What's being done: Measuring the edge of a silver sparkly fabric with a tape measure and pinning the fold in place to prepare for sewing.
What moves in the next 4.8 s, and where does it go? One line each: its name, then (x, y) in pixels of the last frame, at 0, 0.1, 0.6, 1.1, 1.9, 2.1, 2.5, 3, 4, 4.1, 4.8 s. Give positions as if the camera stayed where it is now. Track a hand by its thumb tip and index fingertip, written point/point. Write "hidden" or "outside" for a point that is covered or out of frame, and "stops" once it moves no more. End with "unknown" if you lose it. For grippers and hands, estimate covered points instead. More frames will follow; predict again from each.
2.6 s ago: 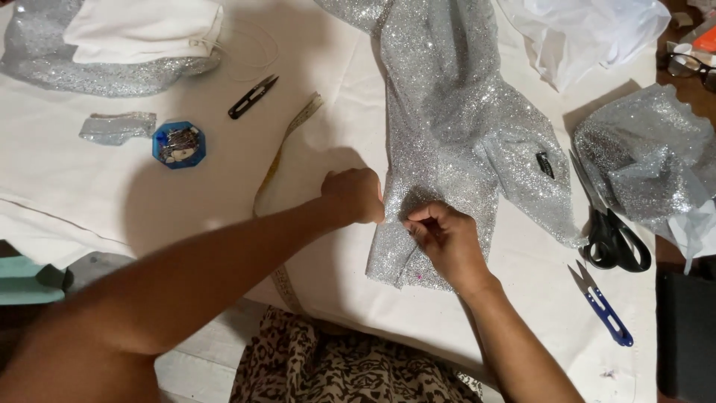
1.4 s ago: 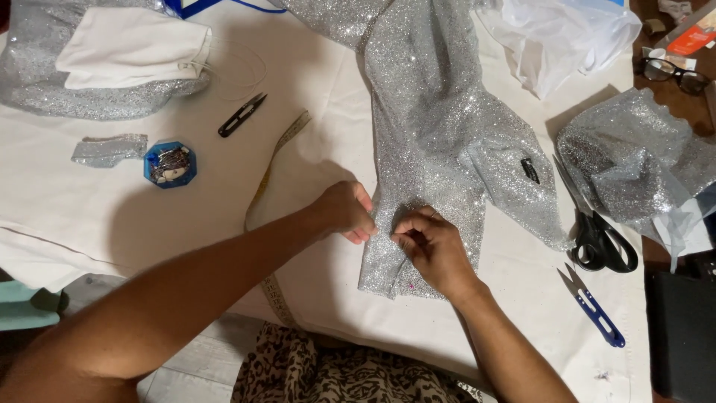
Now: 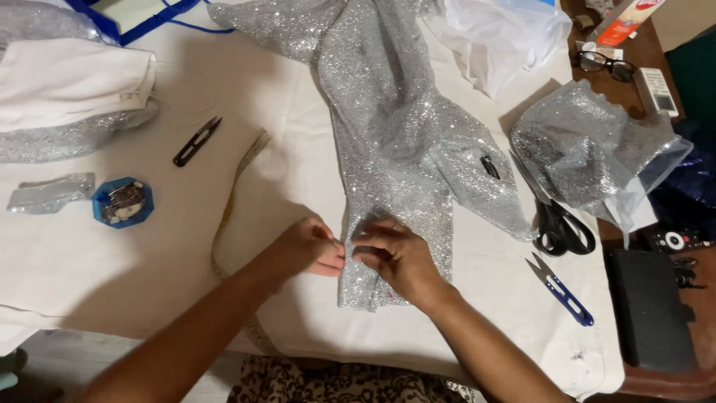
blue octagonal pin box: (122, 203) (122, 203) (122, 203) (126, 196) (286, 244) (287, 243) (286, 243) (293, 241) (265, 218) stops
silver sparkly garment: (392, 151) (394, 148) (392, 132) (390, 142) stops
small sewing pin: hidden hidden hidden hidden hidden hidden hidden hidden (357, 209) (374, 225) (362, 261)
left hand: (341, 252)/(337, 242) (345, 266)/(336, 260) (322, 293)/(314, 299) (159, 205)/(92, 180) (305, 269)/(273, 203) (303, 269)/(272, 204) (304, 270)/(273, 205) (308, 268)/(277, 207) (283, 249)/(250, 197) (302, 251)/(280, 221) (340, 274)/(339, 268)
right hand: (353, 254)/(347, 238) (351, 255)/(346, 239) (351, 283)/(348, 246) (328, 280)/(319, 254) (289, 248)/(298, 246) (286, 246)/(299, 245) (282, 254)/(288, 250) (285, 234)/(277, 233) (369, 213)/(357, 205) (382, 232)/(371, 220) (370, 268)/(364, 263)

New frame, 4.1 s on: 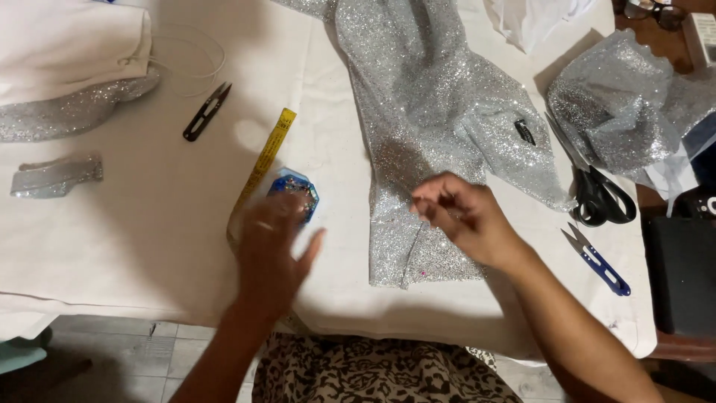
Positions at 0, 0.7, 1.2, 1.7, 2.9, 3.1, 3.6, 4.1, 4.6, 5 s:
small sewing pin: (413, 203) (400, 241) (392, 240) (398, 238) (403, 240) (403, 240) (395, 244) (393, 245) (390, 247) hidden
left hand: (333, 231)/(310, 201) (375, 254)/(373, 248) (373, 241)/(362, 234) (377, 247)/(364, 242) (383, 245)/(371, 231) (383, 243)/(369, 226) (382, 241)/(370, 224) (374, 245)/(366, 227) (366, 248)/(365, 229) (391, 254)/(399, 217)
right hand: (422, 210)/(410, 198) (408, 247)/(401, 243) (405, 247)/(399, 244) (409, 246)/(403, 240) (411, 250)/(406, 244) (412, 249)/(406, 244) (404, 250)/(403, 243) (402, 251)/(401, 243) (399, 250)/(398, 236) (418, 270)/(403, 264)

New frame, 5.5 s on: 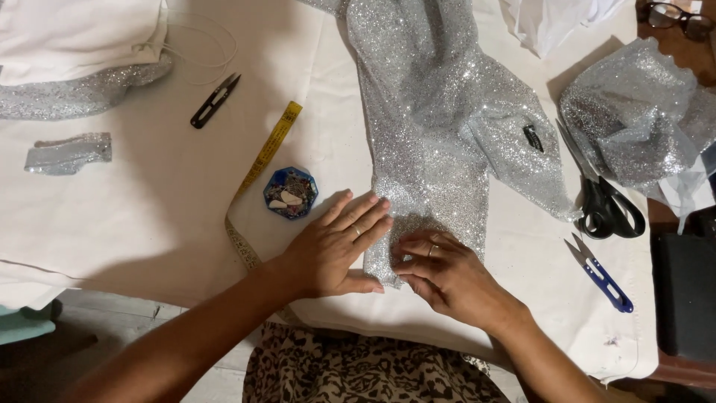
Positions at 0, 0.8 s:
left hand: (382, 292)/(390, 219) (361, 355)/(396, 282)
right hand: (401, 279)/(393, 269) (419, 285)/(401, 278)

